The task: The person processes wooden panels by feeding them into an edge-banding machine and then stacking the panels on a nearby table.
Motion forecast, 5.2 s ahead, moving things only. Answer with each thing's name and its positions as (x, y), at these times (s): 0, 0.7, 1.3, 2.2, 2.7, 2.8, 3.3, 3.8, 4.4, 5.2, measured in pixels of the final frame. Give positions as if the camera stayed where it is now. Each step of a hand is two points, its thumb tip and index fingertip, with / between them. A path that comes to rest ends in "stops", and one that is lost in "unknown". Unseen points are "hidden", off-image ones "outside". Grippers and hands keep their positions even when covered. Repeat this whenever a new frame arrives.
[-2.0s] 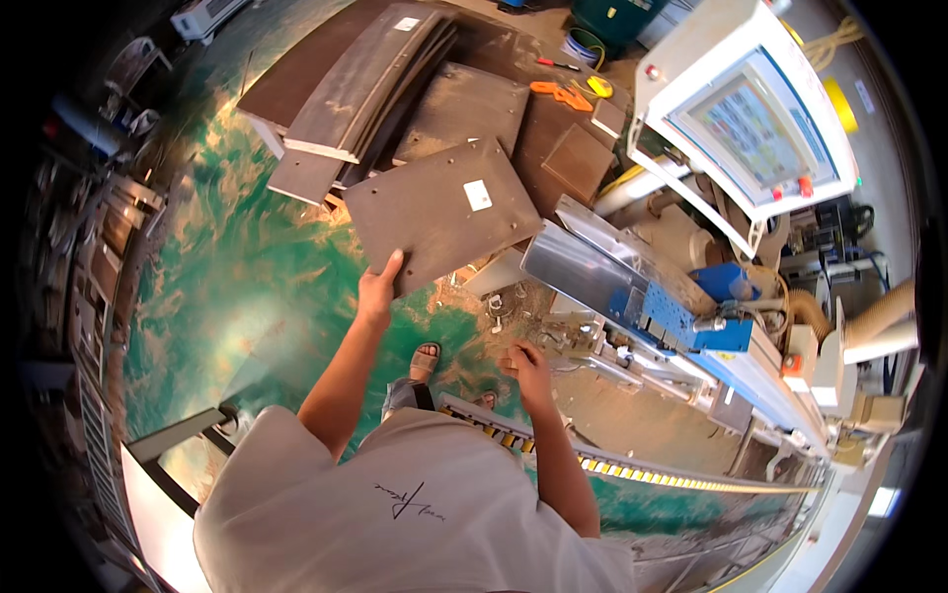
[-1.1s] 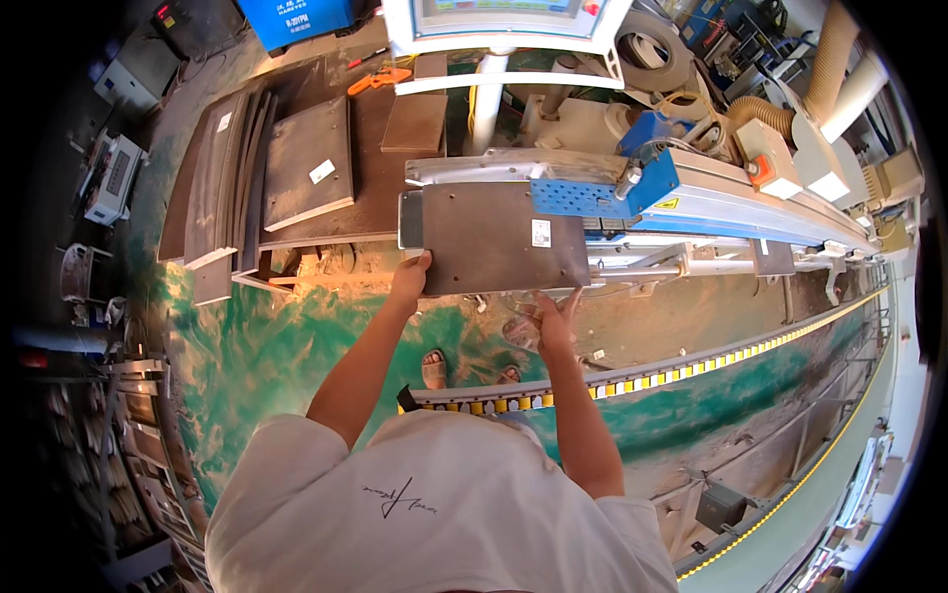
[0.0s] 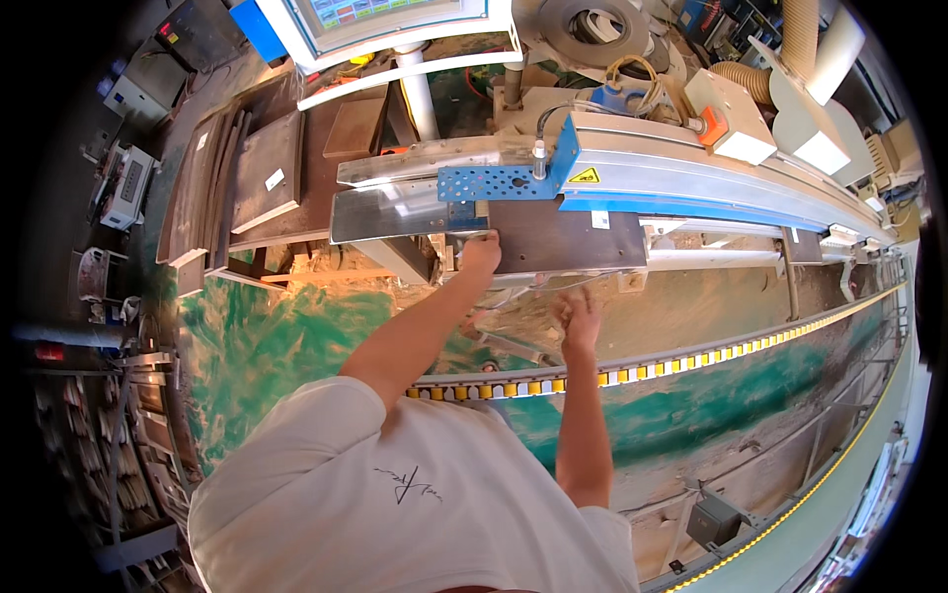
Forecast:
wide brown drilled panel with label: (566, 240) (772, 234) (772, 234) (772, 234) (772, 234) (772, 234) (772, 234) hidden hidden hidden
wide brown drilled panel with label: (267, 173) (256, 176) (240, 215) (306, 260) (364, 226) (381, 224) (477, 226) (485, 233) (208, 245) (208, 245)
wide brown drilled panel with label: hidden hidden (248, 172) (248, 172) (248, 172) (248, 172) (248, 172) (248, 172) (243, 185) (235, 270)
left hand: (496, 231)/(492, 241) (307, 197)/(296, 195) (288, 259)/(273, 247) (324, 275)/(335, 279) (358, 251)/(366, 256) (366, 250)/(373, 255) (423, 238)/(427, 242) (494, 226)/(498, 234) (300, 203)/(281, 194) (257, 331)/(241, 325)
right hand: (572, 296)/(583, 284) (480, 336)/(482, 323) (317, 256)/(327, 261) (420, 306)/(431, 299) (451, 282)/(503, 276) (461, 283)/(512, 277) (533, 273)/(574, 266) (516, 314)/(520, 301) (444, 328)/(448, 318) (294, 274)/(305, 275)

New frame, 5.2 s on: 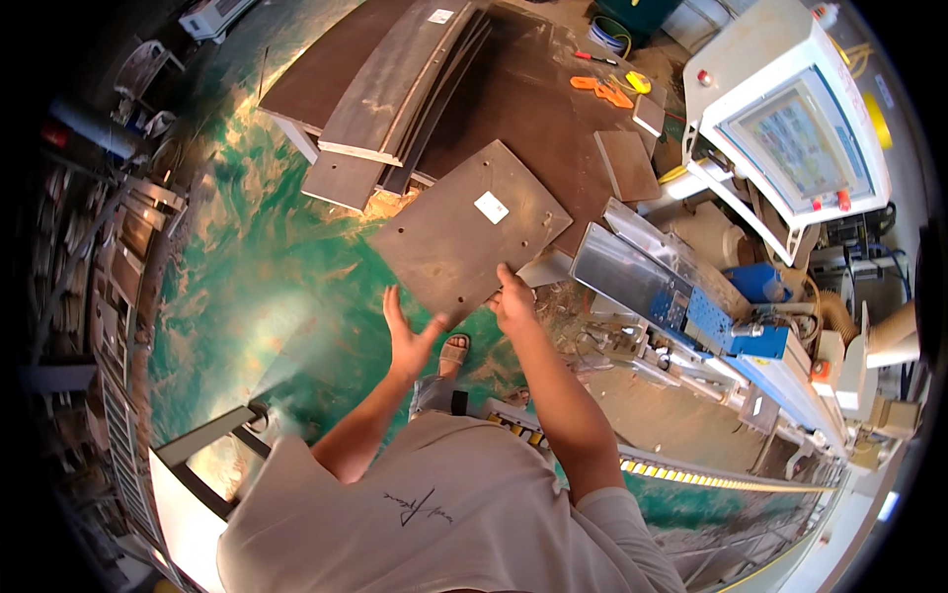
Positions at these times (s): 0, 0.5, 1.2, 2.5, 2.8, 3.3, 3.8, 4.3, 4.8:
wide brown drilled panel with label: (471, 233) (546, 299) (657, 321) (702, 357) (730, 403) hidden hidden hidden hidden
left hand: (443, 312)/(405, 281) (479, 310)/(476, 302) (581, 287)/(570, 286) (673, 313)/(664, 316) (666, 369)/(655, 383) (501, 310)/(488, 289) (428, 304)/(417, 290) (395, 158)/(391, 133) (376, 111)/(366, 88)
right hand: (501, 263)/(496, 264) (578, 357)/(570, 352) (639, 372)/(656, 380) (609, 503)/(610, 494) (426, 535)/(426, 531) (388, 511)/(381, 506) (419, 516)/(423, 516) (474, 460)/(485, 450) (424, 180)/(447, 170)

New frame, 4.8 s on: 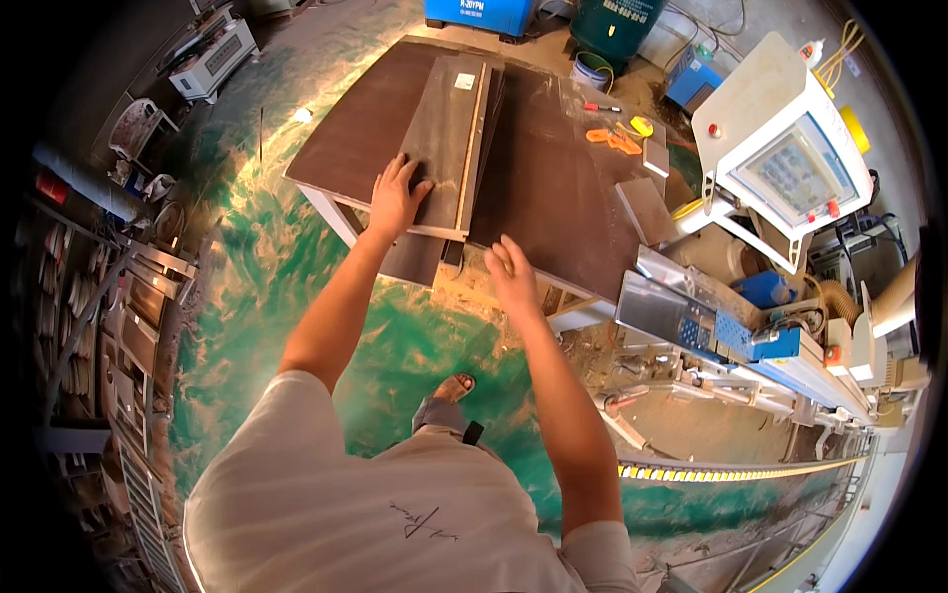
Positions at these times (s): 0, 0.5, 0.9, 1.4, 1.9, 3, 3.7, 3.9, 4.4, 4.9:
long brown grooved panel with label: (447, 145) (520, 272) (616, 386) (658, 390) (668, 393) (724, 405) (765, 425) (776, 430) (799, 442) (799, 442)
long brown grooved panel with label: hidden (441, 137) (441, 137) (441, 137) (441, 137) (441, 137) (448, 159) (448, 159) (531, 185) (634, 355)
left hand: (427, 184)/(413, 160) (440, 272)/(424, 255) (574, 328)/(575, 318) (655, 346)/(653, 360) (662, 345)/(650, 343) (716, 368)/(706, 366) (417, 168)/(392, 185) (418, 173)/(411, 199) (515, 225)/(473, 221) (592, 396)/(564, 374)
right hand: (489, 253)/(503, 240) (562, 310)/(556, 318) (640, 369)/(620, 371) (685, 386)/(671, 394) (696, 377)/(678, 382) (761, 402)/(759, 398) (636, 405)/(631, 404) (594, 354)/(591, 356) (555, 227)/(568, 212) (630, 337)/(616, 346)

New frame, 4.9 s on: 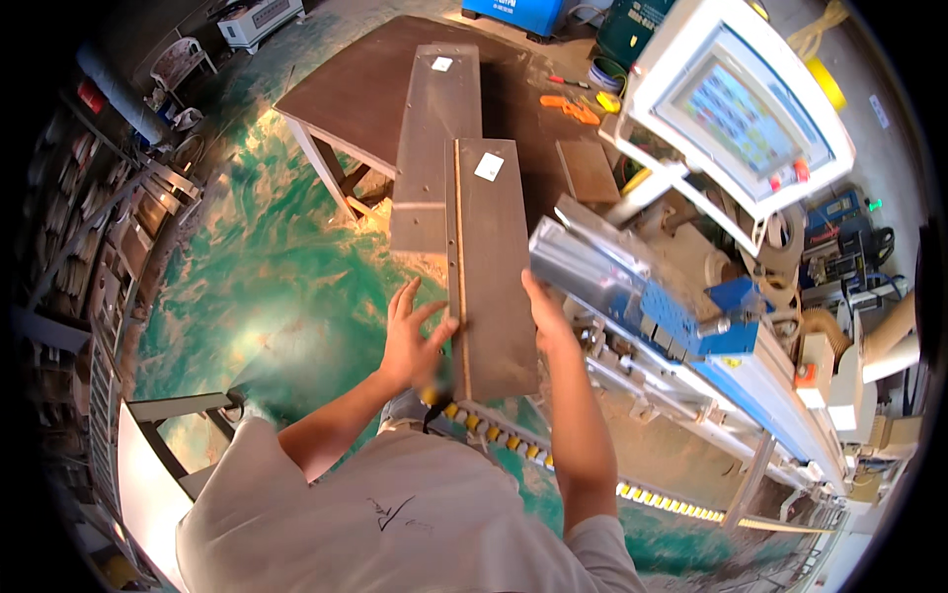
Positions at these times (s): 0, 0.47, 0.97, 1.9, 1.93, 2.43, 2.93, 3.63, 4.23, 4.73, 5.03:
long brown grooved panel with label: (492, 267) (560, 375) (590, 377) (621, 416) (622, 417) (679, 436) (771, 480) stops
long brown drilled panel with label: (441, 122) (441, 122) (441, 122) (441, 122) (441, 122) (441, 122) (443, 125) (514, 314) (597, 390) (628, 408) (656, 423)
left hand: (452, 314)/(431, 288) (551, 314)/(551, 318) (604, 315)/(594, 328) (657, 353)/(647, 360) (660, 353)/(649, 359) (657, 355)/(644, 362) (448, 151)/(428, 127) (475, 290)/(476, 293) (592, 317)/(589, 332) (610, 327)/(602, 330) (631, 340)/(624, 343)
right hand: (524, 276)/(517, 291) (598, 388)/(583, 393) (630, 390)/(614, 400) (672, 419)/(653, 429) (674, 419)/(656, 427) (668, 480)/(659, 477) (554, 336)/(550, 341) (568, 299)/(568, 317) (626, 401)/(608, 413) (644, 409)/(622, 421) (660, 418)/(639, 431)

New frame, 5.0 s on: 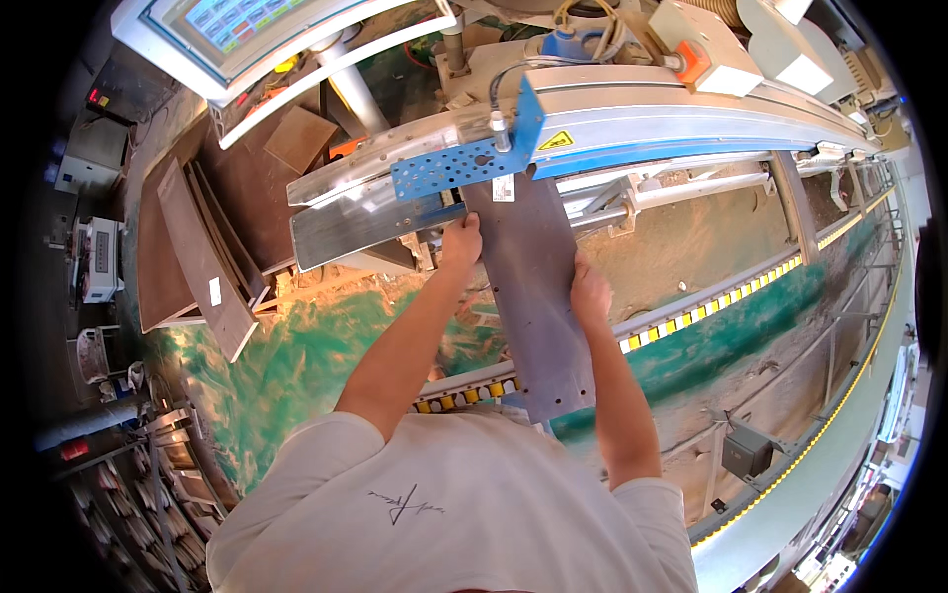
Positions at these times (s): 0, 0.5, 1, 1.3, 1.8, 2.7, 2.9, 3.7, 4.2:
long brown drilled panel with label: (533, 289) (614, 290) (609, 327) stops
extra-long narrow brown panel with label: (201, 259) (201, 259) (201, 259) (201, 274) (269, 295) (490, 327) (477, 320) (551, 307) (610, 272)
left hand: (473, 213)/(478, 219) (537, 184)/(541, 199) (306, 319)/(321, 310) (239, 340)/(249, 336) (294, 360)/(315, 341) (425, 228)/(436, 236) (424, 229)/(430, 235) (496, 209)/(500, 212) (553, 186)/(557, 203)
right hand: (579, 254)/(579, 278) (654, 250)/(653, 252) (500, 333)/(500, 330) (308, 314)/(318, 305) (326, 297)/(360, 297) (550, 345)/(555, 349) (502, 274)/(513, 285) (576, 244)/(574, 273) (656, 247)/(655, 247)

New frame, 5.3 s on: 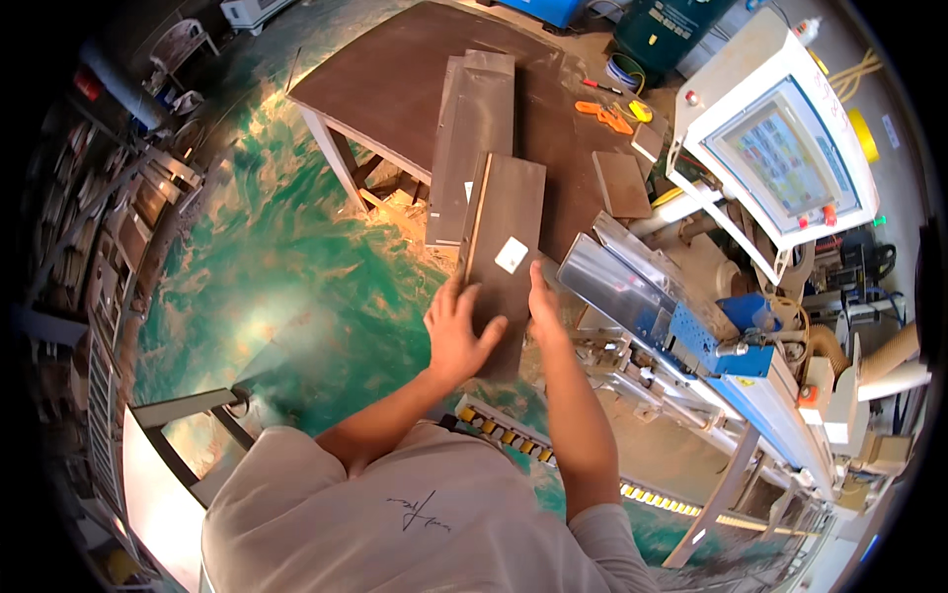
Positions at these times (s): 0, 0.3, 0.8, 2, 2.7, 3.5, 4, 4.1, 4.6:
long brown grooved panel with label: (496, 259) (534, 320) (616, 381) (677, 427) (759, 478) stops
long plain brown panel with label: (480, 126) (480, 126) (480, 126) (480, 126) (476, 152) (525, 336) (603, 409) (612, 409) (630, 430)
left hand: (500, 316)/(478, 276) (499, 279)/(497, 285) (614, 327)/(607, 337) (690, 370)/(675, 376) (501, 207)/(472, 168) (490, 278)/(495, 285) (616, 335)/(609, 344) (623, 332)/(615, 338) (645, 349)/(639, 353)
right hand: (534, 267)/(519, 276) (569, 318)/(560, 330) (642, 384)/(624, 396) (710, 432)/(703, 432) (582, 382)/(576, 383) (573, 351)/(570, 363) (630, 413)/(609, 424) (638, 412)/(617, 421) (656, 425)/(634, 437)

